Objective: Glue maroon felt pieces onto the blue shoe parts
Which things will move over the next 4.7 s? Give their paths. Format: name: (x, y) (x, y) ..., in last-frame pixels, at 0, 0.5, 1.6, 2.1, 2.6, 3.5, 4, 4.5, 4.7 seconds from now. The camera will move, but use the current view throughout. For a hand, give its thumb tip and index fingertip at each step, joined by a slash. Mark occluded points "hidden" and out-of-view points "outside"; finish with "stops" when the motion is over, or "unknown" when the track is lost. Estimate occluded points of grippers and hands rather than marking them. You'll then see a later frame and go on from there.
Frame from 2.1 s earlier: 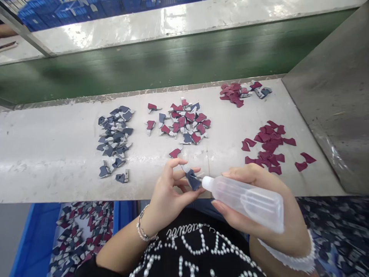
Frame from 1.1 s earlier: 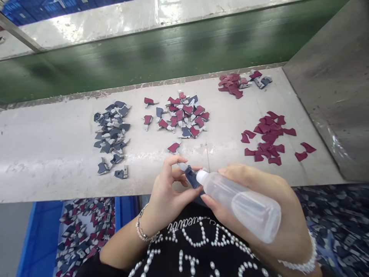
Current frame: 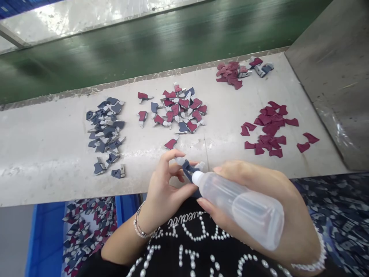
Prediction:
clear plastic glue bottle: (241, 207) (252, 221) (260, 210) (261, 206) (284, 184) (210, 141) stops
blue and grey shoe part: (189, 170) (189, 168) (186, 168) (189, 169) (184, 169) (182, 161) (177, 155) (188, 163) (188, 163)
maroon felt piece: hidden hidden hidden hidden hidden (246, 129) (241, 136) (238, 132) (240, 132)
left hand: (196, 182)/(184, 158) (200, 180)/(184, 154) (197, 178)/(181, 154) (198, 181)/(186, 155) (199, 180)/(181, 159) (191, 170)/(183, 157) (182, 160)/(176, 153) (180, 155)/(176, 152) (171, 154)/(170, 147)
right hand: (200, 201)/(232, 205) (207, 207)/(227, 209) (212, 195)/(253, 205) (214, 197)/(252, 200) (233, 183)/(238, 157) (245, 132)/(243, 128) (246, 139)/(237, 136) (242, 133)/(239, 136) (241, 134)/(243, 134)

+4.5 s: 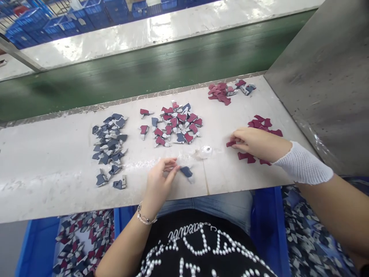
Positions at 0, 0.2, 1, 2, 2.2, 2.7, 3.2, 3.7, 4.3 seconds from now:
blue and grey shoe part: (186, 172) (186, 172) (168, 169) (164, 171) (165, 171) (168, 171) (176, 172) (183, 173) (182, 174)
maroon felt piece: (231, 143) (233, 143) (226, 179) (174, 187) (174, 186) (186, 183) (187, 177) (186, 176) (185, 174)
left hand: (179, 165)/(176, 163) (170, 164)/(170, 157) (168, 172)/(162, 167) (169, 176)/(162, 169) (169, 177)/(162, 171) (170, 175)/(166, 167) (176, 176)/(173, 170) (186, 182)/(181, 172) (186, 182)/(184, 171)
right hand: (234, 144)/(233, 146) (234, 145)/(235, 145) (227, 188)/(224, 178) (173, 189)/(172, 183) (174, 191)/(171, 186) (179, 185)/(187, 187) (188, 178)/(192, 179) (188, 178)/(196, 178) (187, 174)/(195, 176)

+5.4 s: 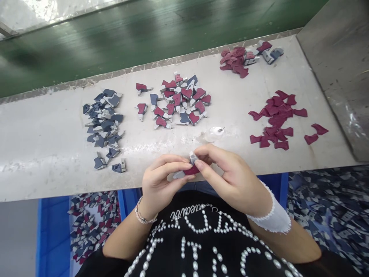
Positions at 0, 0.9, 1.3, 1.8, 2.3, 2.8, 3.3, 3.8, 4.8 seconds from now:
clear plastic glue bottle: (214, 134) (214, 134) (214, 134) (214, 134) (212, 134) (230, 152) (234, 170) (250, 172) (245, 179)
blue and grey shoe part: (192, 163) (191, 179) (191, 176) (185, 153) hidden hidden hidden hidden hidden
maroon felt piece: (191, 170) hidden hidden (185, 158) hidden hidden hidden hidden hidden
blue and grey shoe part: (119, 167) (119, 167) (119, 167) (119, 167) (119, 168) (168, 153) (155, 143) (186, 160) (192, 164)
left hand: (192, 176)/(193, 166) (200, 186)/(190, 184) (200, 182)/(192, 180) (191, 159)/(188, 157) (114, 176)/(129, 162) (170, 156)/(173, 145) (149, 141)/(151, 137) (198, 171)/(183, 146) (203, 176)/(192, 153)
right hand: (197, 161)/(192, 166) (209, 179)/(188, 178) (198, 179)/(187, 179) (193, 165)/(186, 154) (209, 139)/(207, 126) (227, 157)/(223, 148) (239, 182)/(222, 163) (214, 177)/(225, 162) (205, 175)/(222, 176)

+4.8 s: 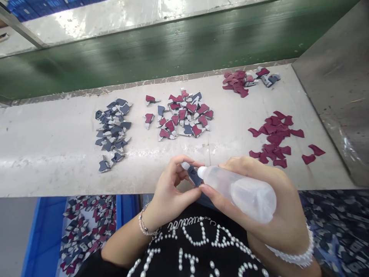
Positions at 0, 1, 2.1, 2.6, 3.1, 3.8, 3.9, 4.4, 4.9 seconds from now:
clear plastic glue bottle: (239, 192) (240, 204) (253, 201) (262, 165) (218, 150) stops
blue and grey shoe part: (193, 174) (193, 173) (191, 170) (184, 166) (179, 161) (183, 165) (183, 165) (188, 171) (199, 174)
maroon felt piece: hidden hidden hidden hidden hidden (256, 130) (255, 132) (253, 170) (209, 187)
left hand: (203, 187)/(194, 164) (203, 186)/(194, 161) (202, 183)/(192, 159) (194, 174)/(181, 158) (187, 167)/(177, 158) (191, 172)/(182, 162) (193, 173)/(183, 162) (196, 179)/(187, 169) (201, 181)/(195, 174)
right hand: (204, 185)/(220, 188) (204, 196)/(229, 199) (214, 195)/(233, 197) (229, 185)/(234, 155) (227, 153)/(222, 137) (251, 130)/(254, 129) (250, 132)/(252, 131) (248, 165)/(242, 163) (210, 182)/(208, 186)

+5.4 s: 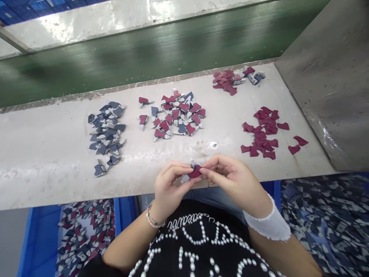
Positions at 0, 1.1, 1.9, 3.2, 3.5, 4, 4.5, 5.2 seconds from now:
clear plastic glue bottle: (210, 146) (210, 146) (210, 146) (205, 147) (211, 149) (233, 155) (223, 165) (219, 173)
blue and grey shoe part: (193, 171) (193, 178) (190, 179) hidden hidden hidden hidden hidden
maroon felt piece: (195, 172) (194, 183) hidden hidden hidden hidden hidden hidden
blue and grey shoe part: (114, 160) (114, 160) (114, 160) (110, 161) (150, 156) (170, 153) (187, 162) (186, 166)
left hand: (197, 179)/(193, 171) (195, 190)/(193, 180) (194, 187)/(190, 181) (114, 162)/(114, 154) (154, 159)/(155, 148) (169, 156)/(169, 149) (197, 172)/(188, 154) (197, 177)/(190, 157)
right hand: (200, 169)/(202, 173) (198, 174)/(196, 182) (194, 183)/(194, 187) (202, 151)/(198, 142) (213, 146)/(207, 135) (234, 168)/(216, 152) (201, 170)/(211, 165) (198, 176)/(207, 172)

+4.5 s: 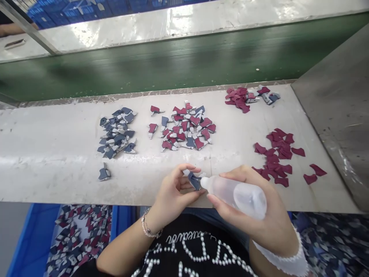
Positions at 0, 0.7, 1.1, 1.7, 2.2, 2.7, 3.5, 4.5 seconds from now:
clear plastic glue bottle: (236, 195) (232, 204) (232, 206) (237, 214) (248, 214) (252, 213) (268, 186) (212, 158)
maroon felt piece: (258, 171) (258, 171) (258, 171) (258, 171) (258, 171) (258, 171) hidden (245, 169)
left hand: (204, 193)/(195, 171) (203, 198)/(198, 176) (203, 198)/(197, 176) (199, 195)/(195, 173) (200, 194)/(195, 172) (202, 195)/(196, 172) (199, 196)/(189, 176) (200, 194)/(191, 179)
right hand: (211, 195)/(222, 192) (208, 202)/(218, 200) (205, 204)/(215, 199) (207, 213)/(225, 212) (216, 208)/(228, 206) (217, 207)/(229, 203) (237, 194)/(243, 168) (245, 173)/(242, 164)

